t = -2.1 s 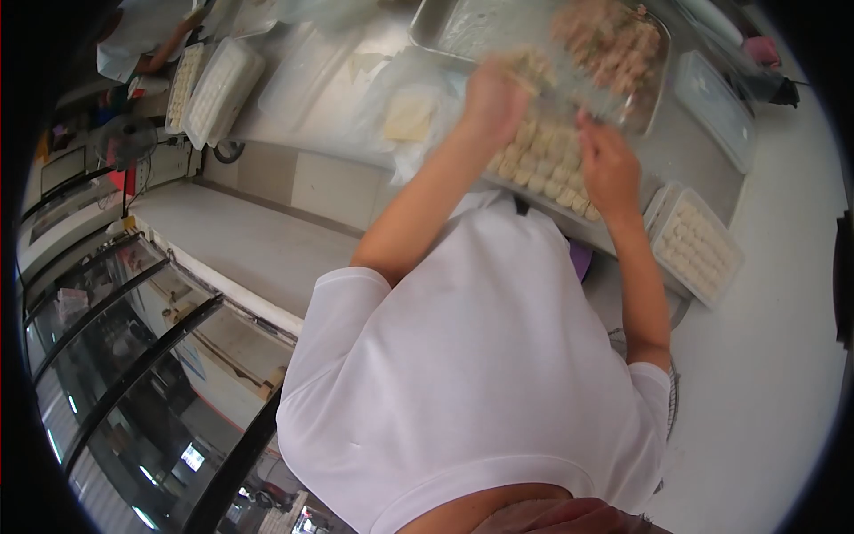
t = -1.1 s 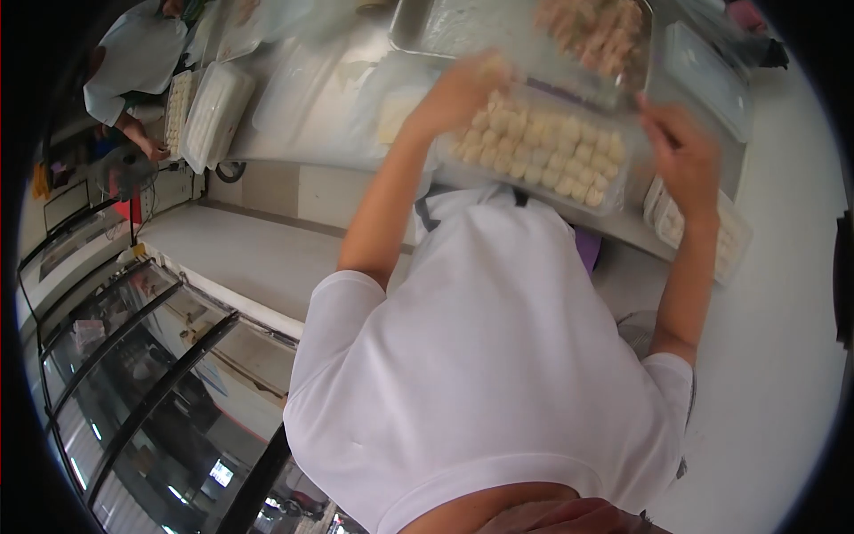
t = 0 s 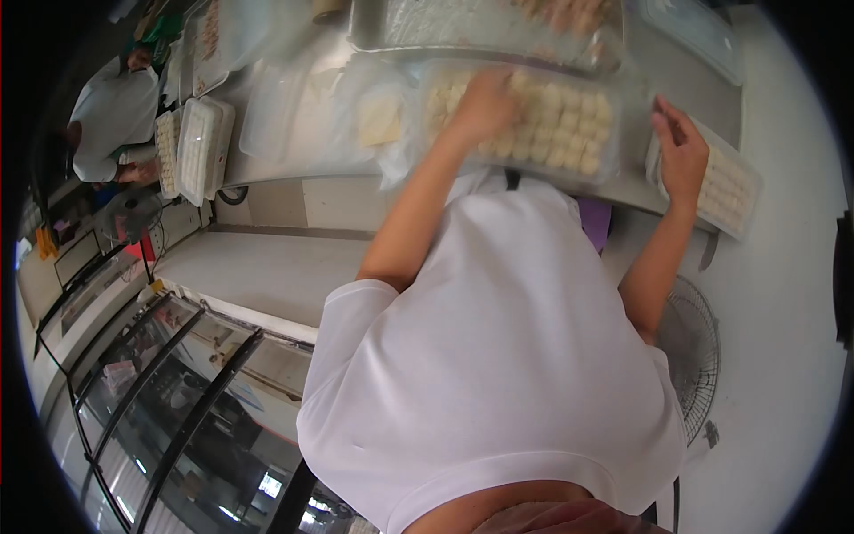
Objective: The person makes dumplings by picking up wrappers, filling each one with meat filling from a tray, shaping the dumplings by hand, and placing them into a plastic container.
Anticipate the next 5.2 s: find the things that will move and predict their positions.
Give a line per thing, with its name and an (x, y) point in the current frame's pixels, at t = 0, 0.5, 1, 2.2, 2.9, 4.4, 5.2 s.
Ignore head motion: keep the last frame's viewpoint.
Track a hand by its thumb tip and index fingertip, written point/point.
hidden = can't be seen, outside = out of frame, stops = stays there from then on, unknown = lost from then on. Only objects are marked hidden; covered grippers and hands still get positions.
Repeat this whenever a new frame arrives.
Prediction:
metal spreading knife: (654, 93) (662, 99) (660, 79) (630, 67) (610, 73) (623, 68) (620, 73)
yellow dumpling wrapper with filling: (512, 84) (529, 96) hidden hidden hidden hidden hidden
small stack of yellow wrappers: (378, 121) (378, 121) (378, 121) (378, 121) (373, 117) (376, 122) (463, 126)
left hand: (516, 96)/(521, 81) (539, 103)/(531, 84) (390, 111)/(382, 103) (375, 89)/(374, 82) (378, 125)/(373, 99) (374, 116)/(369, 109) (448, 147)/(443, 140)
right hand: (657, 111)/(659, 95) (658, 121)/(661, 105) (662, 113)/(667, 98) (633, 98)/(636, 81) (612, 96)/(615, 80) (626, 98)/(627, 80) (619, 101)/(622, 82)

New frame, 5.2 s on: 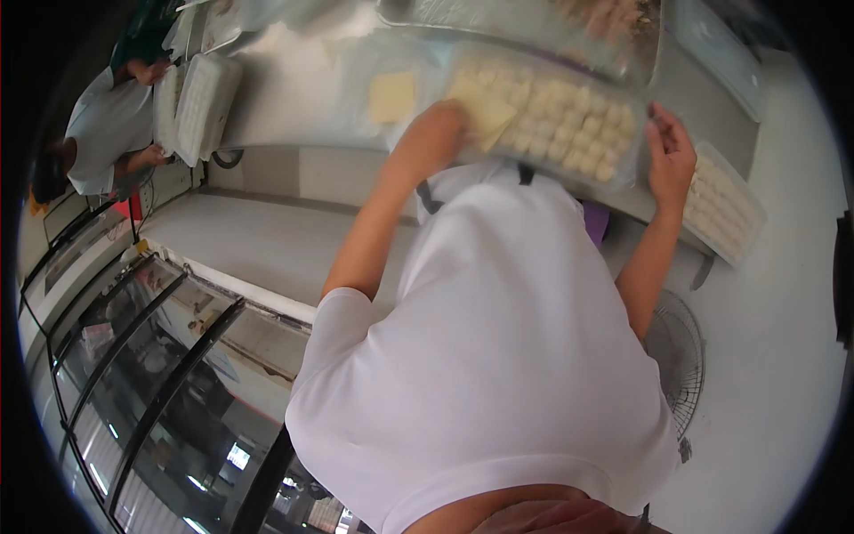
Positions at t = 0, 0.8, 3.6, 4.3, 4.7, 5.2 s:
metal spreading knife: (654, 91) (648, 105) hidden (662, 91) (608, 96) (556, 128)
left hand: (467, 133)/(462, 125) (460, 114)/(461, 110) unknown

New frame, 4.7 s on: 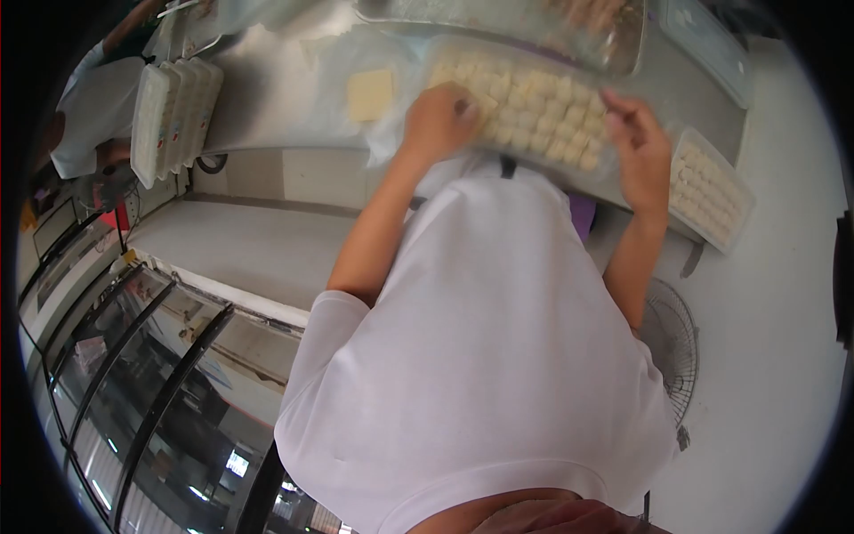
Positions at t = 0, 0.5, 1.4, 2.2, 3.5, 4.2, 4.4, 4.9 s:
metal spreading knife: (590, 84) (538, 119) (609, 36) (523, 46) (641, 39) (558, 59) (574, 56) (652, 78)
yellow dumpling wrapper with filling: hidden (452, 110) (384, 83) (462, 25) (476, 28) (479, 33) (500, 36) (437, 8)
left hand: (472, 104)/(464, 99) (451, 98)/(446, 95) (378, 77)/(370, 66) (423, 12)/outside (442, 8)/outside (501, 56)/(497, 18) (514, 52)/(502, 27) outside/(433, 0)
right hand: (610, 110)/(608, 90) (571, 135)/(562, 126) (617, 29)/(601, 16) (566, 51)/(546, 36) (638, 69)/(636, 66) (591, 80)/(582, 61) (616, 79)/(607, 66) (680, 105)/(679, 84)

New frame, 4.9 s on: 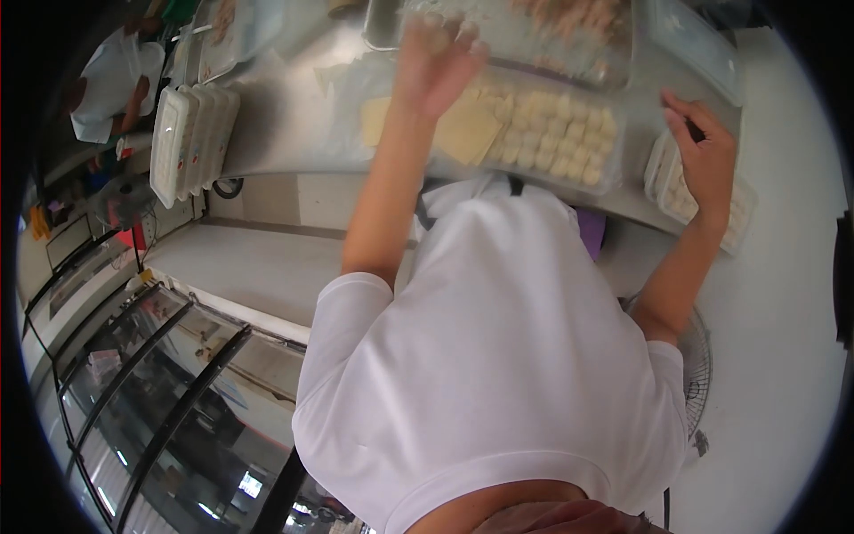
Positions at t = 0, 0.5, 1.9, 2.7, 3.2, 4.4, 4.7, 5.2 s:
metal spreading knife: (640, 85) (651, 116) (656, 101) (594, 46) (587, 45) (567, 33) (550, 33) (525, 68)
yellow dumpling wrapper with filling: (439, 36) (504, 70) hidden hidden hidden hidden hidden hidden
yellow dumpling wrapper with filling: hidden hidden hidden (431, 96) (457, 60) (419, 87) (446, 61) (469, 50)
left hand: (405, 12)/(435, 29) (519, 81)/(511, 76) (477, 123)/(470, 118) (409, 91)/(417, 79) (431, 49)/(445, 38) (397, 73)/(414, 59) (416, 52)/(433, 38) (442, 35)/(463, 21)
right hand: (669, 108)/(666, 88) (663, 138)/(664, 121) (653, 112)/(656, 92) (602, 60)/(599, 57) (618, 53)/(608, 45) (571, 48)/(565, 44) (575, 49)/(563, 42) (577, 95)/(556, 75)

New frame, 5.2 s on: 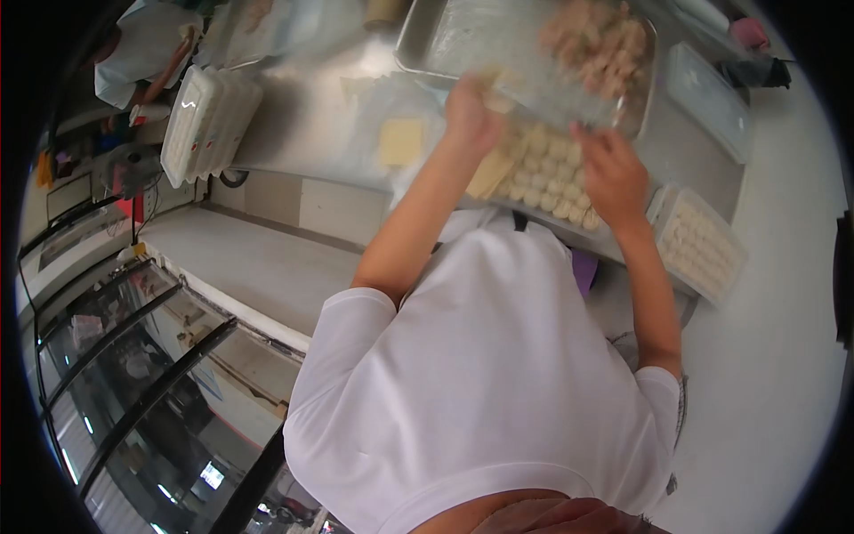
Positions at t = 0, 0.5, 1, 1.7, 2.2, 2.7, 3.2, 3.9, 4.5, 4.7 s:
metal spreading knife: (547, 115) (548, 121) (642, 117) (633, 127) (637, 131) (636, 102) (602, 107) (567, 77) (579, 84) (582, 90)
yellow dumpling wrapper with filling: (496, 88) (482, 94) (466, 83) (504, 117) (518, 135) hidden hidden hidden hidden hidden
left hand: (474, 69)/(496, 58) (511, 122)/(507, 92) (453, 60)/(472, 69) (514, 132)/(513, 110) (526, 147)/(523, 131) (480, 174)/(473, 161) (476, 168)/(472, 164) (493, 169)/(484, 168) (473, 155)/(471, 157) (473, 153)/(473, 158)
right hand: (591, 146)/(574, 126) (588, 146)/(569, 123) (675, 144)/(665, 122) (658, 148)/(653, 128) (659, 151)/(654, 134) (647, 114)/(641, 97) (625, 115)/(612, 105) (586, 89)/(575, 81) (590, 91)/(582, 82) (584, 100)/(584, 90)

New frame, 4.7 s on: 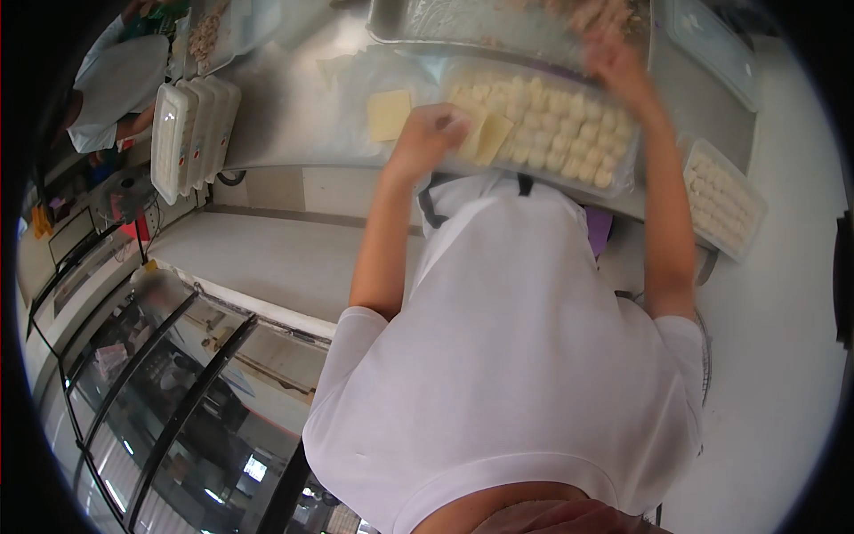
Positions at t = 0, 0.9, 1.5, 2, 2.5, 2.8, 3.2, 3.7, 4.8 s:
metal spreading knife: (576, 40) (492, 81) (497, 97) (501, 106) (508, 106) (565, 73) (621, 85) (638, 100) (619, 95)
yellow dumpling wrapper with filling: (463, 129) (407, 113) (449, 71) (450, 84) (448, 106) (470, 62) (425, 55) (494, 77) hidden
left hand: (466, 120)/(467, 125) (387, 105)/(391, 94) (418, 70)/(445, 54) (418, 78)/(450, 63) (474, 112)/(459, 81) (481, 67)/(462, 56) (402, 33)/(422, 33) (496, 81)/(490, 59) (494, 136)/(479, 128)
right hand: (580, 51)/(578, 40) (527, 103)/(520, 100) (538, 125)/(520, 104) (560, 126)/(532, 108) (566, 126)/(537, 110) (629, 100)/(602, 77) (662, 110)/(649, 85) (663, 129)/(656, 104) (644, 119)/(639, 96)

